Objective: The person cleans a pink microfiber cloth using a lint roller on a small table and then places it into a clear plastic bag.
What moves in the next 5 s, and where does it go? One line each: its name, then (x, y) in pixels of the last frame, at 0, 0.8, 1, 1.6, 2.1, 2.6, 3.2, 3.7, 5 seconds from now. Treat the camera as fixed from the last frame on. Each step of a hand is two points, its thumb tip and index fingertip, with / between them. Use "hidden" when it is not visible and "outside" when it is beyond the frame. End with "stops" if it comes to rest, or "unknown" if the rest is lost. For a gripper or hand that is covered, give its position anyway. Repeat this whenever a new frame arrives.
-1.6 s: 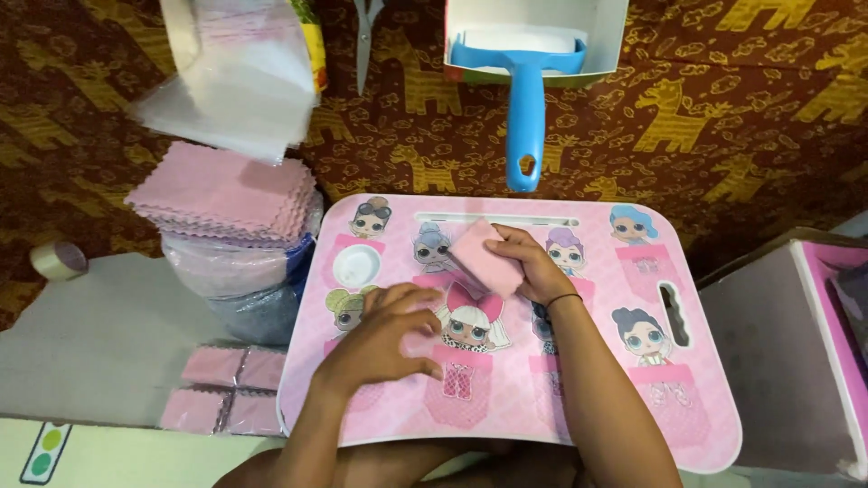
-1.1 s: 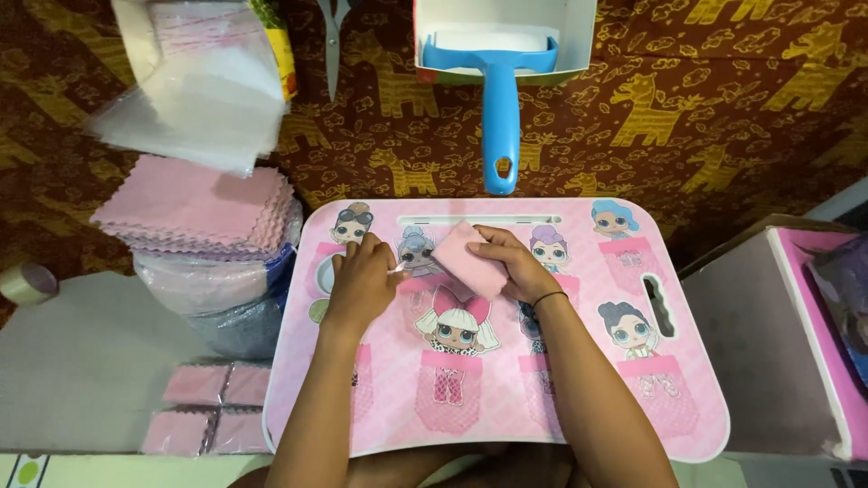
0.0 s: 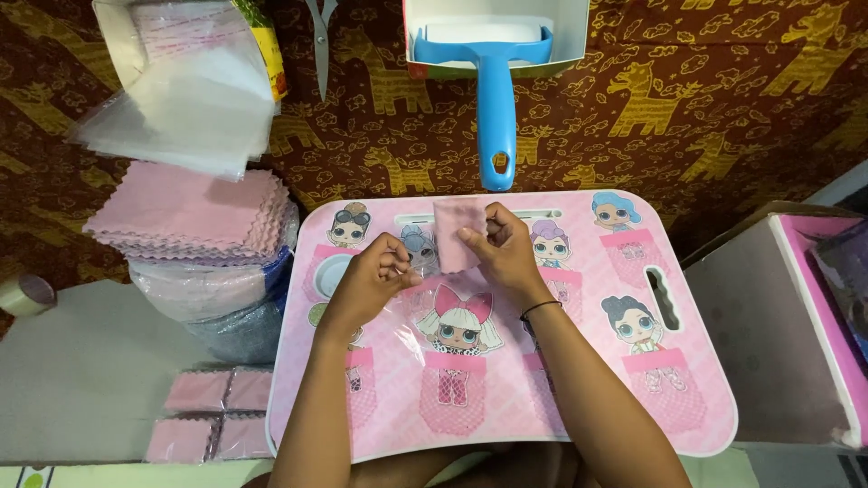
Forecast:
folded pink microfiber cloth: (460, 233) (447, 258) (451, 262) (455, 270) (454, 278) (449, 274) (441, 264) (442, 276) (442, 283)
clear plastic bag: (426, 306) (429, 298) (432, 301) (441, 302) (449, 313) (442, 295) (440, 277) stops
left hand: (420, 278)/(406, 259) (411, 264)/(416, 257) (411, 263)/(417, 257) (420, 271)/(425, 258) (418, 262)/(426, 252) (435, 281)/(437, 273) (424, 263)/(428, 257) (424, 264)/(429, 253) (410, 258)/(419, 245)
right hand: (458, 231)/(473, 226) (443, 248)/(447, 238) (456, 252)/(454, 248) (446, 260)/(458, 269) (451, 275)/(463, 277) (444, 260)/(449, 248) (435, 264)/(438, 240) (432, 263)/(436, 250) (460, 249)/(446, 236)

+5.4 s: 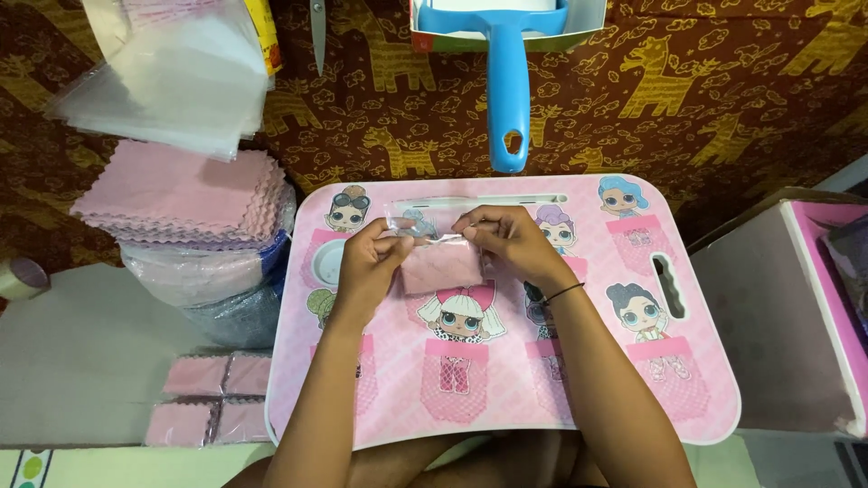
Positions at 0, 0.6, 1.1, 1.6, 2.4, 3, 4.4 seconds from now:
folded pink microfiber cloth: (442, 266) (443, 259) (443, 253) (444, 249) (437, 247) (436, 261) (232, 424)
clear plastic bag: (441, 255) (441, 252) (443, 252) (444, 249) (437, 247) (436, 261) (232, 424)
left hand: (410, 240)/(412, 223) (399, 231)/(409, 214) (415, 250)/(409, 216) (422, 253)/(406, 211) (422, 238)/(401, 205) (415, 256)/(412, 233) (212, 436)/(211, 425)
right hand: (467, 233)/(456, 229) (472, 227)/(459, 213) (488, 234)/(458, 238) (468, 245)/(464, 211) (452, 252)/(445, 197) (460, 240)/(448, 194) (461, 238)/(440, 216)

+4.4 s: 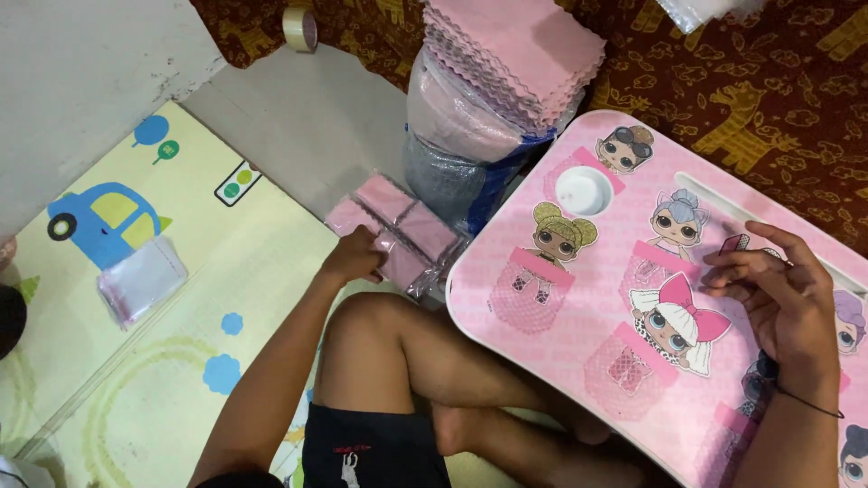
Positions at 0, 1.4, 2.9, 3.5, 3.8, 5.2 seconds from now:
pink microfiber cloth with zigzag edges: (518, 41) (518, 41) (567, 74) (697, 362) (705, 372) (705, 372)
left hand: (379, 258)/(378, 248) (432, 151)/(428, 151) (619, 135)/(608, 141) (794, 423)/(784, 410) (657, 310)/(695, 292) (653, 278)/(649, 272)
right hand: (757, 264)/(749, 226) (770, 262)/(757, 225) (790, 276)/(778, 234) outside outside/(863, 293) outside

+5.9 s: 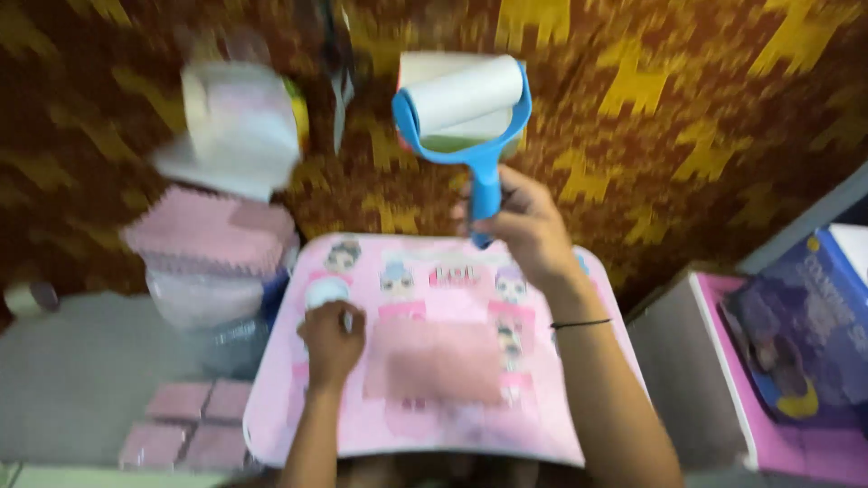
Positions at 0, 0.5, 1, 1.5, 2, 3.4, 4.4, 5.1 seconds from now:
pink microfiber cloth with zigzag edges: (434, 361) (424, 359) (426, 361) (410, 365) (410, 365) (420, 365) (405, 359) (412, 361)
blue lint roller: (477, 146) (522, 321) (519, 333) (460, 335) (388, 340) (522, 362) (388, 374) (507, 353)
left hand: (358, 314)/(355, 318) (371, 326)/(365, 312) (367, 337)/(370, 323) (333, 322)/(341, 310) (330, 320)/(340, 311) (362, 327)/(359, 320) stops
right hand: (473, 224)/(468, 187) (531, 302)/(557, 337) (524, 309)/(544, 337) (461, 314)/(486, 338) (392, 317)/(417, 331) (524, 342)/(550, 363) (392, 357)/(416, 368) (509, 334)/(537, 364)

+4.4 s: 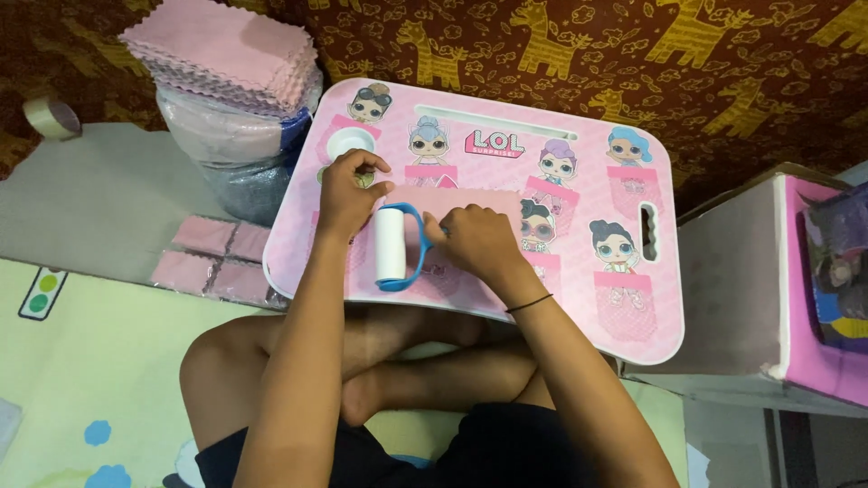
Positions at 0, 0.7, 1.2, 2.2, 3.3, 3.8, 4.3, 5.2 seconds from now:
blue lint roller: (420, 241) (551, 238) (552, 241) (509, 236) (516, 236) (503, 194) (519, 280) (455, 192)
right hand: (428, 222)/(451, 238) (560, 215)/(582, 252) (563, 219)/(582, 246) (516, 214)/(535, 244) (518, 269)/(514, 243) (504, 228)/(500, 202) (525, 324)/(526, 283) (457, 222)/(453, 197)

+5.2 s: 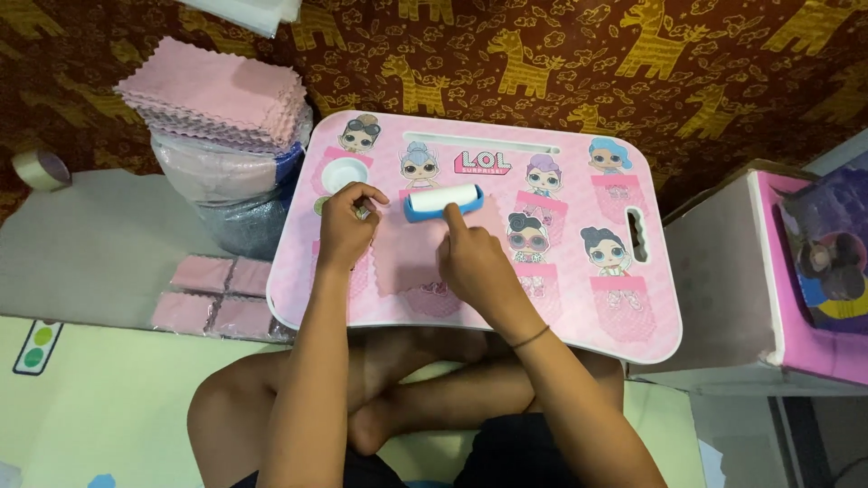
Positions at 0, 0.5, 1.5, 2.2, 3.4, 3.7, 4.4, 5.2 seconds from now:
pink microfiber cloth with zigzag edges: (427, 241) (433, 245) (434, 252) (434, 252) (443, 234) (459, 233) (458, 223) (454, 220)
blue lint roller: (448, 211) (470, 293) (402, 226) (476, 239) (556, 172) stops
left hand: (375, 218)/(387, 206) (372, 216)/(383, 204) (324, 187)/(338, 180) (370, 203)/(375, 196) (366, 197)/(370, 192) (386, 216)/(385, 212) (413, 241)/(409, 231) (389, 211)/(389, 208)
right hand: (452, 239)/(446, 216) (473, 341)/(473, 296) (398, 263)/(399, 233) (507, 272)/(508, 237) (471, 229)/(439, 228) (474, 211)/(460, 194) (477, 231)/(471, 221) (475, 195)/(468, 182)

